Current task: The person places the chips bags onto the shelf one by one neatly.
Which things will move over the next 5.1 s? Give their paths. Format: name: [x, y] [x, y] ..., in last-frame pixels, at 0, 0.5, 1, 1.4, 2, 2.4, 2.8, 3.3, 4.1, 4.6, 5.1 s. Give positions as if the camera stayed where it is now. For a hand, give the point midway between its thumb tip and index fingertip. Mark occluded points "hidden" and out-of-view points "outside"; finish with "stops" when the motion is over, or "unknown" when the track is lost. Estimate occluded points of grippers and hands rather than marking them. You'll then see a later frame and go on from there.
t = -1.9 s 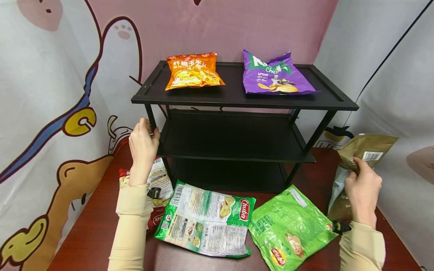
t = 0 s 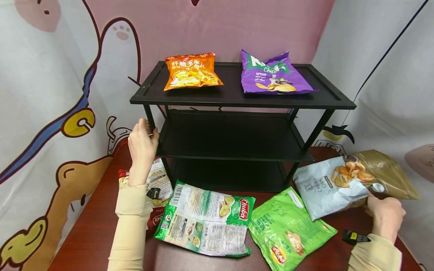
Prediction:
light blue and brown cassava chips bag: hidden [342, 189] [340, 189] [346, 201] [342, 202] [342, 201] [345, 203] [351, 208] [370, 190] [365, 186] [337, 174]

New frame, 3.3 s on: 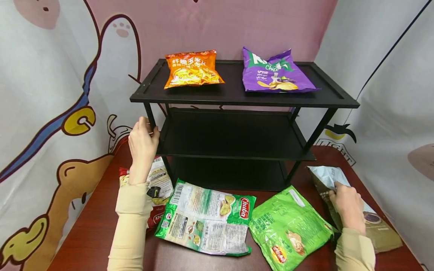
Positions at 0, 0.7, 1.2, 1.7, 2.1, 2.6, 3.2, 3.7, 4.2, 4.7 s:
light blue and brown cassava chips bag: [353, 208] [373, 190] [367, 186] [339, 174] [317, 164] [292, 162] [259, 153] [250, 144] [243, 147] [241, 146]
right hand: [340, 190] [376, 186] [375, 191] unknown

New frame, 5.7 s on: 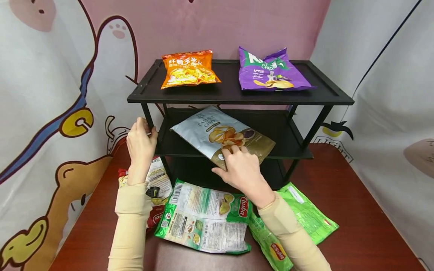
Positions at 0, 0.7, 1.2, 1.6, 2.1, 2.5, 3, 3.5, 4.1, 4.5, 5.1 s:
light blue and brown cassava chips bag: [223, 135] [222, 137] [213, 137] [207, 137] [205, 137] [200, 138] [194, 134] stops
right hand: [224, 162] [237, 169] [214, 164] [201, 165] [224, 161] [211, 163] [198, 159] [215, 162] [262, 162] [286, 177] [296, 195]

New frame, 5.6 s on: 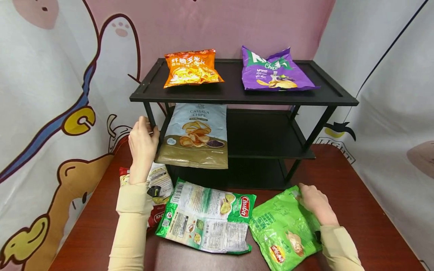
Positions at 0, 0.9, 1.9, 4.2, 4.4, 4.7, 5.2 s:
green Lay's chips bag: [290, 227] [317, 213] [355, 177] [330, 201] [331, 201] [335, 198] [356, 184]
right hand: [304, 194] [332, 176] [377, 152] [347, 200] [353, 200] [366, 190] [394, 173]

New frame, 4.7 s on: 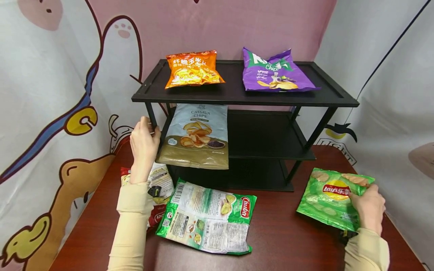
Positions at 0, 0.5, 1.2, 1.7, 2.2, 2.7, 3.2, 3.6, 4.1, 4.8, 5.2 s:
green Lay's chips bag: [335, 199] [356, 184] [350, 174] [320, 165] [292, 157] [277, 150] [269, 153] [270, 154] [265, 147] [263, 138] [263, 136]
right hand: [367, 191] [395, 175] [392, 170] [356, 155] [324, 143] [308, 133] [288, 145] [269, 171] [263, 163] [259, 155] [259, 159]

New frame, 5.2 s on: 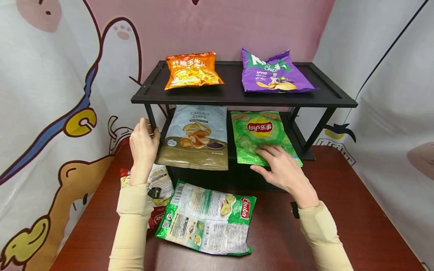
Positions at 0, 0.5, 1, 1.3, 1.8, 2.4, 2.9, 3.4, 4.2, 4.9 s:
red and white Chuba chips bag: [153, 190] [153, 190] [153, 190] [153, 190] [153, 190] [153, 190] [153, 190] [153, 190] [147, 196] [136, 183]
left hand: [157, 127] [157, 126] [157, 127] [157, 126] [157, 126] [157, 126] [159, 133] [141, 175] [132, 194] [116, 177]
right hand: [258, 160] [256, 151] [275, 144] [307, 135] [329, 129] [322, 132] stops

